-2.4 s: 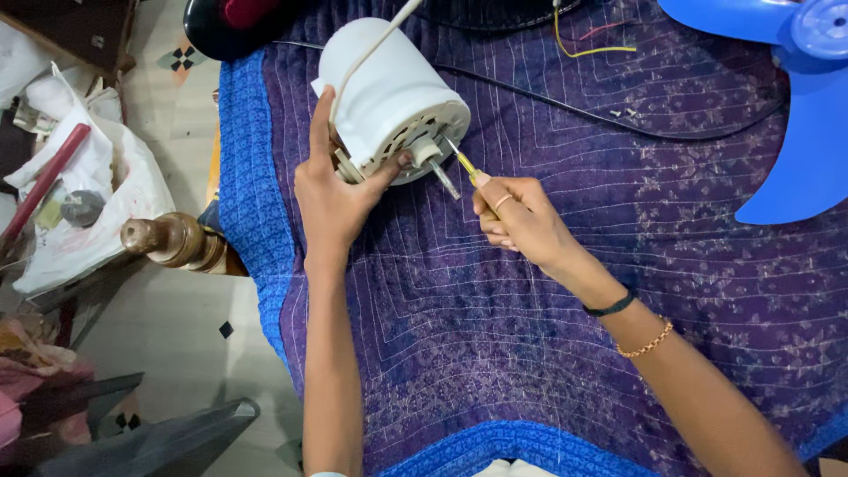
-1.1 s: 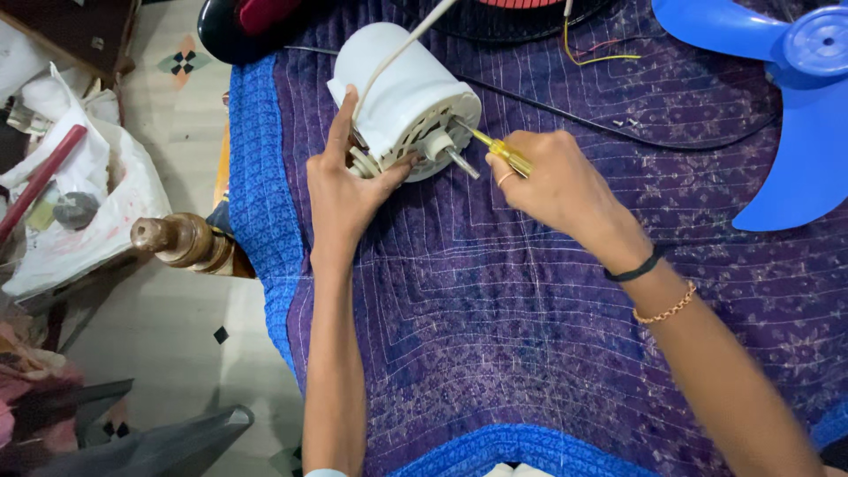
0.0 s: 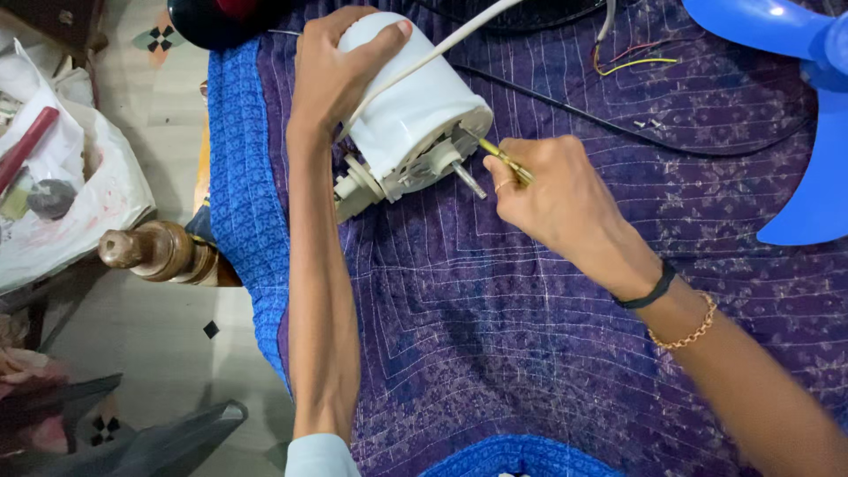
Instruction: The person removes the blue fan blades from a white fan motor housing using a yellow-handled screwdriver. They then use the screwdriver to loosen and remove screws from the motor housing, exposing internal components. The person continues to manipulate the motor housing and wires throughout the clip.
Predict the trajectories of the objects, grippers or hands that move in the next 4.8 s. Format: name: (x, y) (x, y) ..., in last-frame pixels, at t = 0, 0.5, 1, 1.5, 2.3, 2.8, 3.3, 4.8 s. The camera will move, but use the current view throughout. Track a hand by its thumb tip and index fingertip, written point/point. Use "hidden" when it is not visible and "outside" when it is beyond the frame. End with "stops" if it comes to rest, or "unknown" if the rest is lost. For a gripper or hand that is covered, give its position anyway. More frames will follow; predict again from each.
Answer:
yellow-handled screwdriver: (498, 155) (488, 166) (499, 169) (504, 172) (514, 174) (512, 172) (499, 167) (509, 163)
left hand: (399, 34)/(386, 20) (376, 33)/(366, 27) (376, 43)/(368, 36) (386, 50)/(373, 35) (382, 47)/(372, 35) (379, 46)/(378, 51) (378, 47)/(380, 60) (384, 43)/(382, 46)
right hand: (493, 166)/(506, 169) (474, 194)/(486, 172) (508, 187)/(493, 185) (507, 163)/(499, 189) (512, 188)/(517, 151) (509, 176)/(504, 189) (515, 186)/(509, 153) (506, 180)/(513, 156)

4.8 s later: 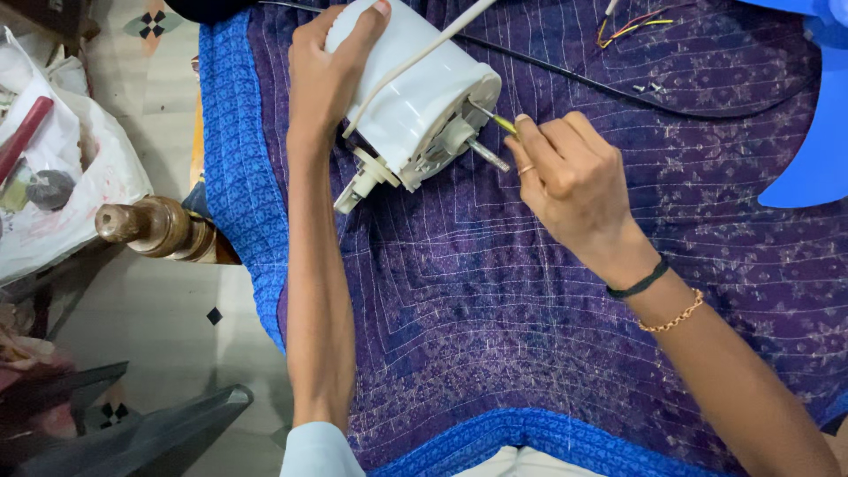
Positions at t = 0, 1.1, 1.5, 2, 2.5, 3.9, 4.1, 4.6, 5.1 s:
yellow-handled screwdriver: (513, 130) (524, 145) (524, 143) (521, 139) (510, 137) (516, 139) (513, 143) stops
left hand: (380, 10)/(377, 17) (377, 15)/(377, 27) (373, 16)/(376, 25) (373, 17)/(377, 27) (379, 15)/(382, 26) (373, 17)/(376, 28) (371, 18)/(373, 39) stops
right hand: (510, 148)/(517, 122) (527, 162)/(517, 167) (526, 155)/(518, 151) (532, 142)/(513, 156) (530, 151)/(514, 120) (520, 137)/(529, 131) (515, 146)/(526, 141) (520, 141)/(510, 168) (508, 143)/(512, 161)

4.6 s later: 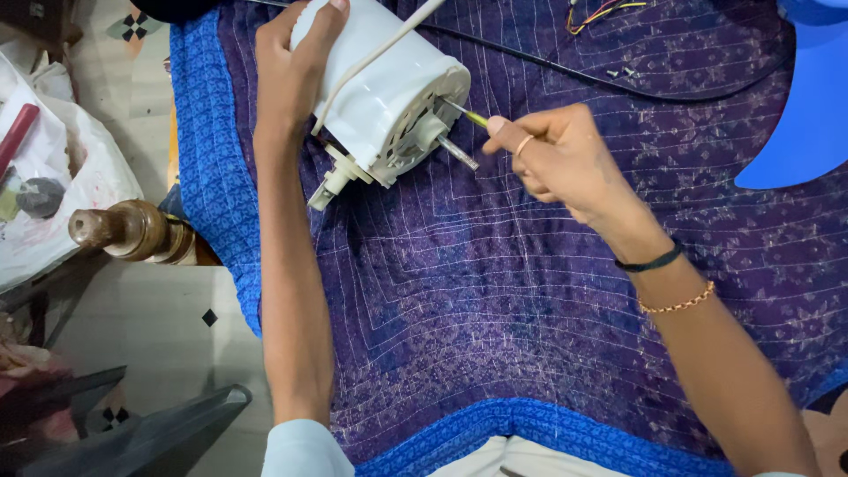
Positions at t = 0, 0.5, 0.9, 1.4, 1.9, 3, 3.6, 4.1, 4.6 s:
right hand: (499, 125)/(491, 154) (487, 128)/(492, 147) (497, 113)/(504, 114) (488, 137)/(488, 141) (483, 138)/(486, 130) (492, 134)/(494, 137) (490, 135)/(493, 135) (486, 138)/(485, 127) (488, 135)/(503, 142)

